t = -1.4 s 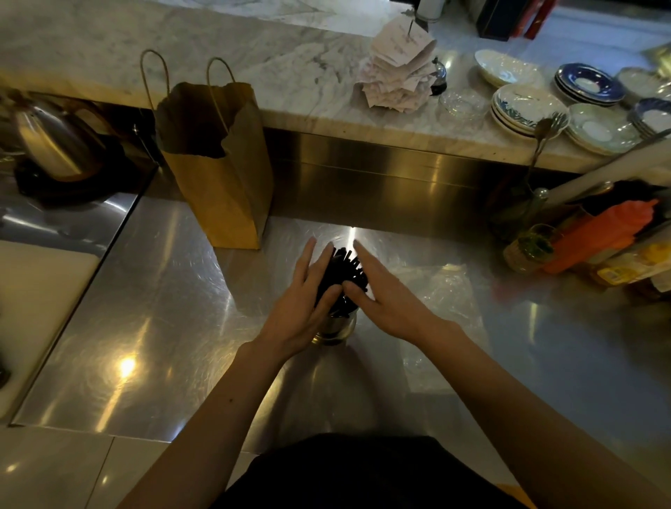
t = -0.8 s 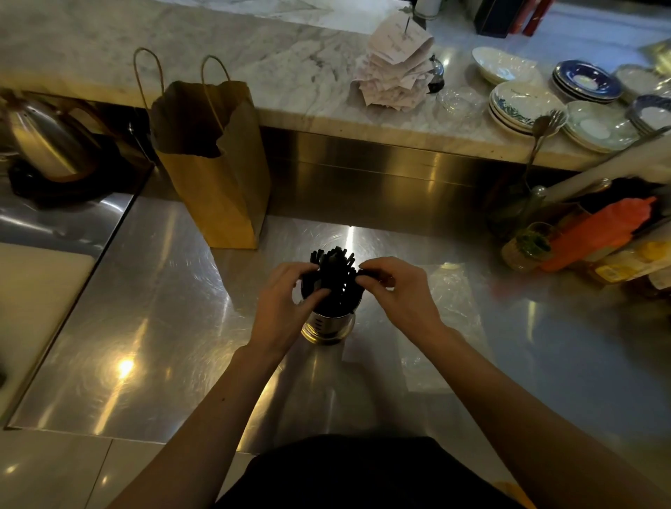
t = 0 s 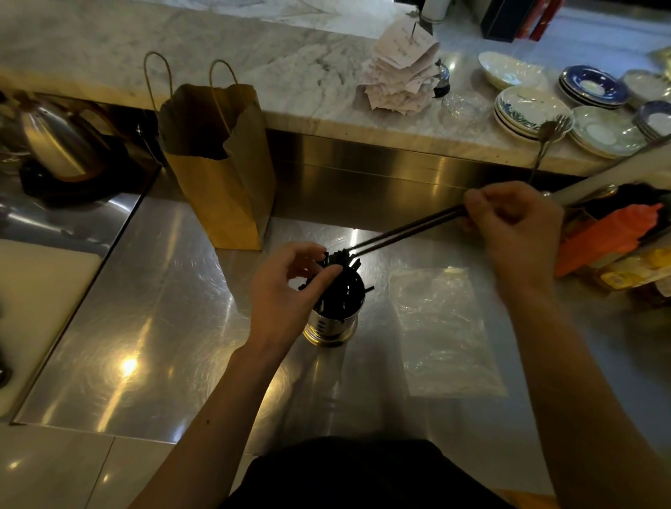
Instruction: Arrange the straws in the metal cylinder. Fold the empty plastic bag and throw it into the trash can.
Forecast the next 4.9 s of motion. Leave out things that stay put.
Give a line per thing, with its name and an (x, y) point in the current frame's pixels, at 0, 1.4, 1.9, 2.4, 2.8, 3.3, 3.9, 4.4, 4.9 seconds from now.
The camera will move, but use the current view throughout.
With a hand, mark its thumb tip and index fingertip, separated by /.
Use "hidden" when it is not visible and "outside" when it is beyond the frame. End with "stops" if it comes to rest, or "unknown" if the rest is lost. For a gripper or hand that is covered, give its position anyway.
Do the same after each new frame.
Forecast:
pair of black straws: (409, 230) (364, 247) (382, 248) (359, 273) hidden hidden hidden hidden hidden
clear plastic bag: (443, 331) (443, 331) (443, 331) (443, 331) (443, 331) (443, 331) (458, 333) (503, 350) (534, 424)
left hand: (338, 269)/(325, 248) (293, 248)/(296, 246) (335, 289)/(339, 281) (343, 299)/(335, 267) (336, 297)/(335, 275) (396, 310)/(396, 305) (415, 327)/(387, 319) (433, 340)/(434, 327) (420, 392)/(428, 363)
right hand: (472, 196)/(473, 190) (433, 243)/(434, 236) (426, 214)/(433, 193) (371, 251)/(368, 236) (349, 279)/(339, 276) (440, 266)/(439, 251) (475, 337)/(484, 332) (519, 343)/(507, 325) (533, 389)/(525, 373)

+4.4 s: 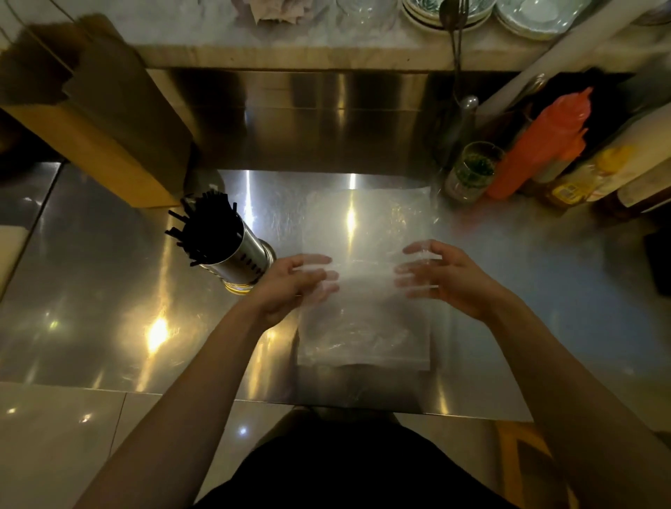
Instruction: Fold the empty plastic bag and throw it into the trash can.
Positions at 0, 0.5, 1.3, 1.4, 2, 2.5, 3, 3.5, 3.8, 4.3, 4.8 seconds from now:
clear plastic bag: (365, 278) (180, 454) hidden hidden outside outside outside outside hidden hidden hidden
left hand: (323, 277)/(328, 264) (241, 324)/(254, 295) (144, 488)/(152, 464) (108, 499)/(122, 477) outside outside outside outside unknown
right hand: (412, 271)/(403, 254) (368, 314)/(362, 297) (142, 399)/(119, 376) (124, 407)/(158, 348) (187, 462)/(169, 440) (250, 458)/outside outside outside unknown

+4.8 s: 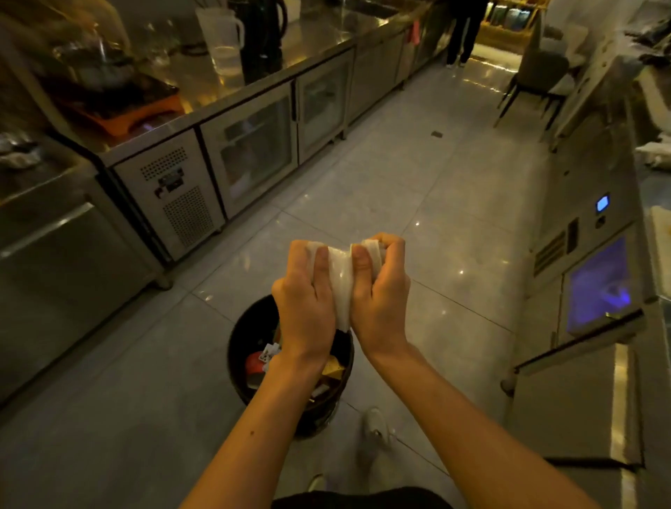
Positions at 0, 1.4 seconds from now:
clear plastic bag: (342, 281) (284, 353)
left hand: (318, 246)/(324, 264) (273, 361)/(266, 363)
right hand: (362, 245)/(367, 246) (290, 329)/(293, 332)

